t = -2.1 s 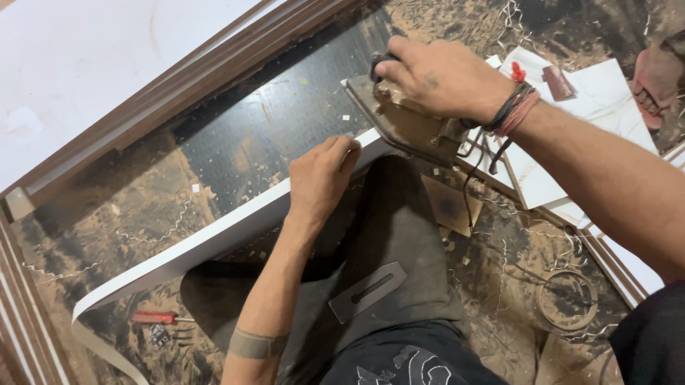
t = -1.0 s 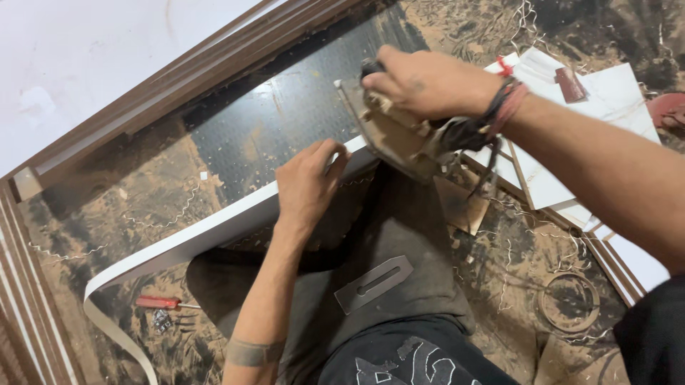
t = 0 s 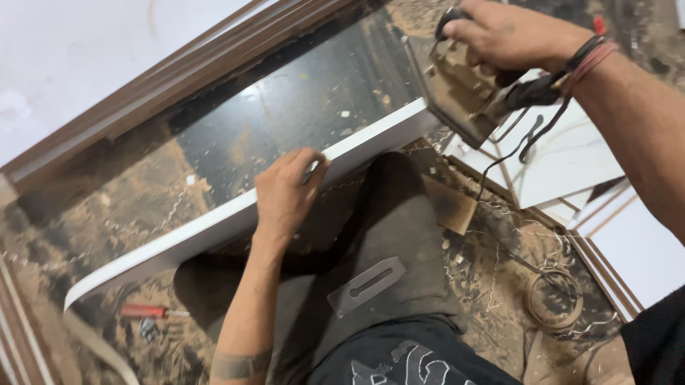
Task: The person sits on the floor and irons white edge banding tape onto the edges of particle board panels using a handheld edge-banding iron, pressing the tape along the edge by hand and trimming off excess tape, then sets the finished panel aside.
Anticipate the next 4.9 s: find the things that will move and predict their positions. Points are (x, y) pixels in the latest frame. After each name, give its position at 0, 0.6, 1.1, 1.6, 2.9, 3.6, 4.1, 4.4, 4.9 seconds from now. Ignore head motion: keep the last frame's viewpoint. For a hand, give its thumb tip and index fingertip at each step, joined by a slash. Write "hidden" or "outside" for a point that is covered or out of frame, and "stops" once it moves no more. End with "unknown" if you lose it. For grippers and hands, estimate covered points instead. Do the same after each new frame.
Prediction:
corded metal iron with black handle: (462, 88) (284, 189) (402, 111) (442, 93) (349, 147) (395, 124) (531, 145) (521, 283) (438, 198)
long white particle board panel: (310, 171) (257, 210) (315, 177) (316, 177) (310, 182) (307, 182) (326, 168) (316, 176) (324, 175)
white edge banding tape strip: (71, 305) (74, 357) (71, 346) (71, 344) (66, 340) (77, 311) (85, 302) (98, 288) (87, 302)
left hand: (327, 162)/(319, 162) (238, 214)/(227, 207) (237, 212)/(226, 203) (271, 200)/(267, 193) (241, 210)/(232, 210) (231, 219)/(221, 212) (225, 219)/(215, 213) (221, 224)/(213, 222) (224, 225)/(215, 220)
right hand: (454, 28)/(466, 42) (233, 144)/(266, 138) (395, 52)/(404, 60) (440, 26)/(449, 42) (329, 98)/(347, 100) (379, 72)/(386, 72) (547, 97)/(549, 110) (492, 243)/(491, 251) (437, 181)/(442, 176)

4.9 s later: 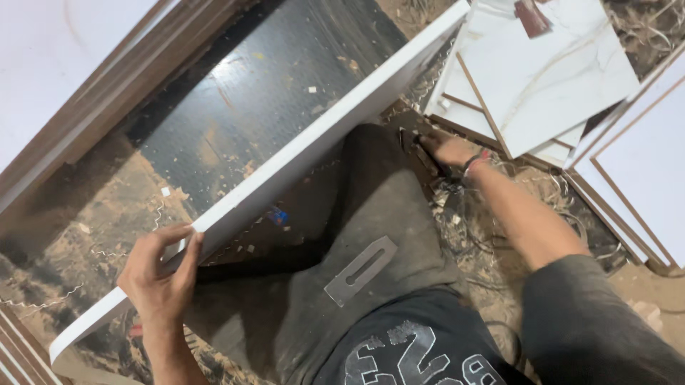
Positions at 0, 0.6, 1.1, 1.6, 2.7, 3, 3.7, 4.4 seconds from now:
long white particle board panel: (294, 160) (283, 161) (278, 161) (268, 167) (279, 166) (293, 156) stops
white edge banding tape strip: (58, 351) (44, 355) (37, 368) (39, 368) (41, 362) (45, 362) stops
right hand: (424, 140)/(429, 133) (377, 21)/(370, 28) (283, 110)/(266, 113) (259, 157)/(232, 114) (266, 108)/(250, 110) outside (468, 4)/(468, 10) outside/(469, 6)

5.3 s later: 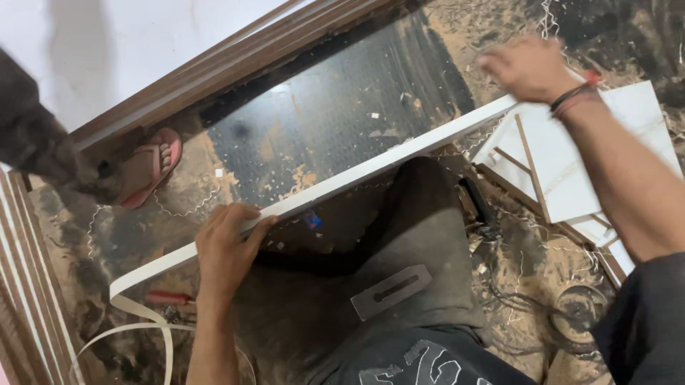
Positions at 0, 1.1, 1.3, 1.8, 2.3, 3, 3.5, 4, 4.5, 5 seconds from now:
corded metal iron with black handle: (471, 203) (471, 203) (471, 203) (471, 203) (471, 203) (500, 213) (507, 130) (391, 177) (419, 159) (456, 143)
long white particle board panel: (359, 173) (354, 175) (367, 172) (430, 130) (436, 131) (455, 131) (446, 143) (449, 146) (388, 174) (410, 167)
white edge banding tape strip: (116, 294) (114, 299) (115, 301) (144, 360) (199, 327) (204, 343) (197, 358) (180, 381) (180, 384) (181, 378)
left hand: (272, 219)/(254, 217) (274, 216)/(255, 218) (270, 218)/(255, 217) (244, 225)/(235, 217) (300, 202)/(291, 193) (291, 215)/(282, 204) (296, 216)/(286, 206) (300, 219)/(289, 210) stops
right hand: (477, 69)/(483, 65) (396, 120)/(387, 74) (275, 231)/(252, 176) (366, 159)/(354, 141) (502, 153)/(503, 152) (502, 169)/(502, 176) (513, 48)/(516, 70) (362, 108)/(385, 111) (413, 90)/(422, 99) (456, 67)/(462, 90)

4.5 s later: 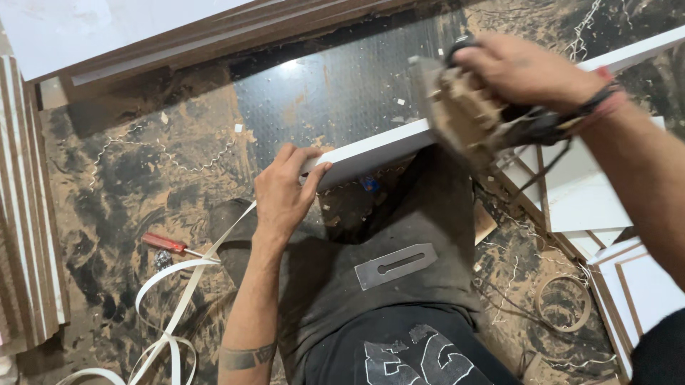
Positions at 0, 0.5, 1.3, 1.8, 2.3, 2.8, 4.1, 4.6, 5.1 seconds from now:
corded metal iron with black handle: (462, 115) (500, 106) (312, 180) (315, 179) (310, 186) (286, 201) (310, 189) (335, 179) (486, 124)
long white particle board panel: (423, 134) (446, 130) (499, 112) (507, 108) (507, 112) (474, 131) (468, 128) (483, 122) (434, 142)
white edge banding tape strip: (187, 297) (187, 293) (162, 335) (161, 339) (163, 335) (154, 349) (151, 335) (168, 312) (168, 312)
left hand: (329, 165)/(319, 155) (327, 166)/(317, 158) (303, 170)/(301, 168) (313, 168)/(312, 172) (315, 170)/(311, 175) (297, 170)/(292, 175) (292, 196)/(287, 198) (298, 198)/(286, 173) (310, 185)/(302, 172)
right hand: (463, 54)/(466, 70) (506, 42)/(506, 67) (309, 116)/(330, 136) (334, 109)/(351, 125) (324, 119)/(340, 130) (304, 130)/(326, 142) (306, 133)/(323, 143) (329, 124)/(346, 136) (504, 62)/(506, 81)

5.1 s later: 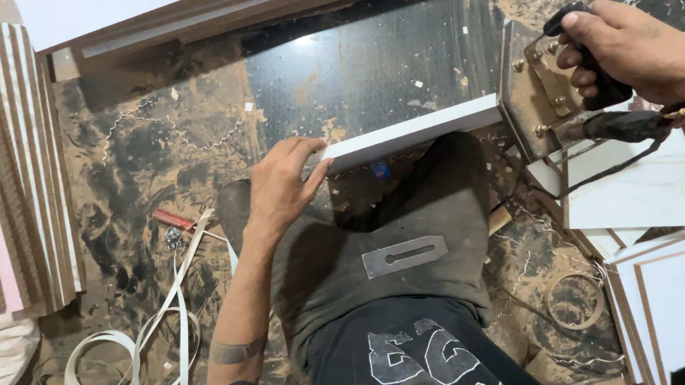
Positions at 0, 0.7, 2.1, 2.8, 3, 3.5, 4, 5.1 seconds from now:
corded metal iron with black handle: (546, 91) (541, 94) (553, 274) (505, 186) stops
long white particle board panel: (476, 113) (476, 114) (458, 116) (499, 97) (494, 96) (487, 100) (498, 95) (464, 103)
left hand: (330, 158)/(322, 144) (336, 153)/(327, 140) (314, 155)/(309, 141) (315, 153)/(315, 143) (314, 148)/(326, 138) (285, 153)/(295, 128) (396, 92)/(361, 66) (263, 160)/(246, 121)
right hand: (568, 19)/(567, 43) (561, 24)/(560, 48) (548, 230)/(552, 235) (617, 44)/(612, 43) (488, 50)/(491, 21) (241, 130)/(237, 105) (529, 46)/(526, 50) (410, 87)/(420, 83)

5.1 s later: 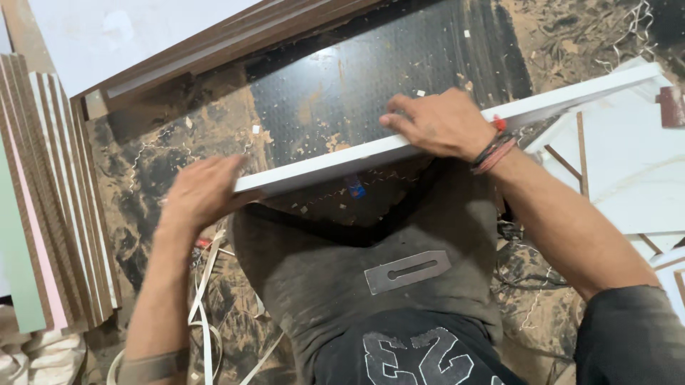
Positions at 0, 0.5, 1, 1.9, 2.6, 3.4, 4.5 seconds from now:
long white particle board panel: (449, 130) (414, 146) (408, 145) (403, 150) (408, 150) (409, 151) (444, 142)
flat slotted metal blade: (407, 272) (407, 272) (407, 272) (400, 257) (378, 210) (282, 132) (424, 79)
left hand: (261, 196)/(244, 160) (427, 116)/(401, 75) (200, 162)/(174, 134) (384, 256)/(387, 247) (357, 208)/(377, 197) (340, 155)/(352, 154) (497, 110)/(496, 112)
right hand: (394, 119)/(407, 111) (454, 97)/(452, 93) (573, 54)/(577, 58) (627, 42)/(601, 60) (627, 45)/(601, 67) (619, 52)/(599, 74) (654, 41)/(599, 52)

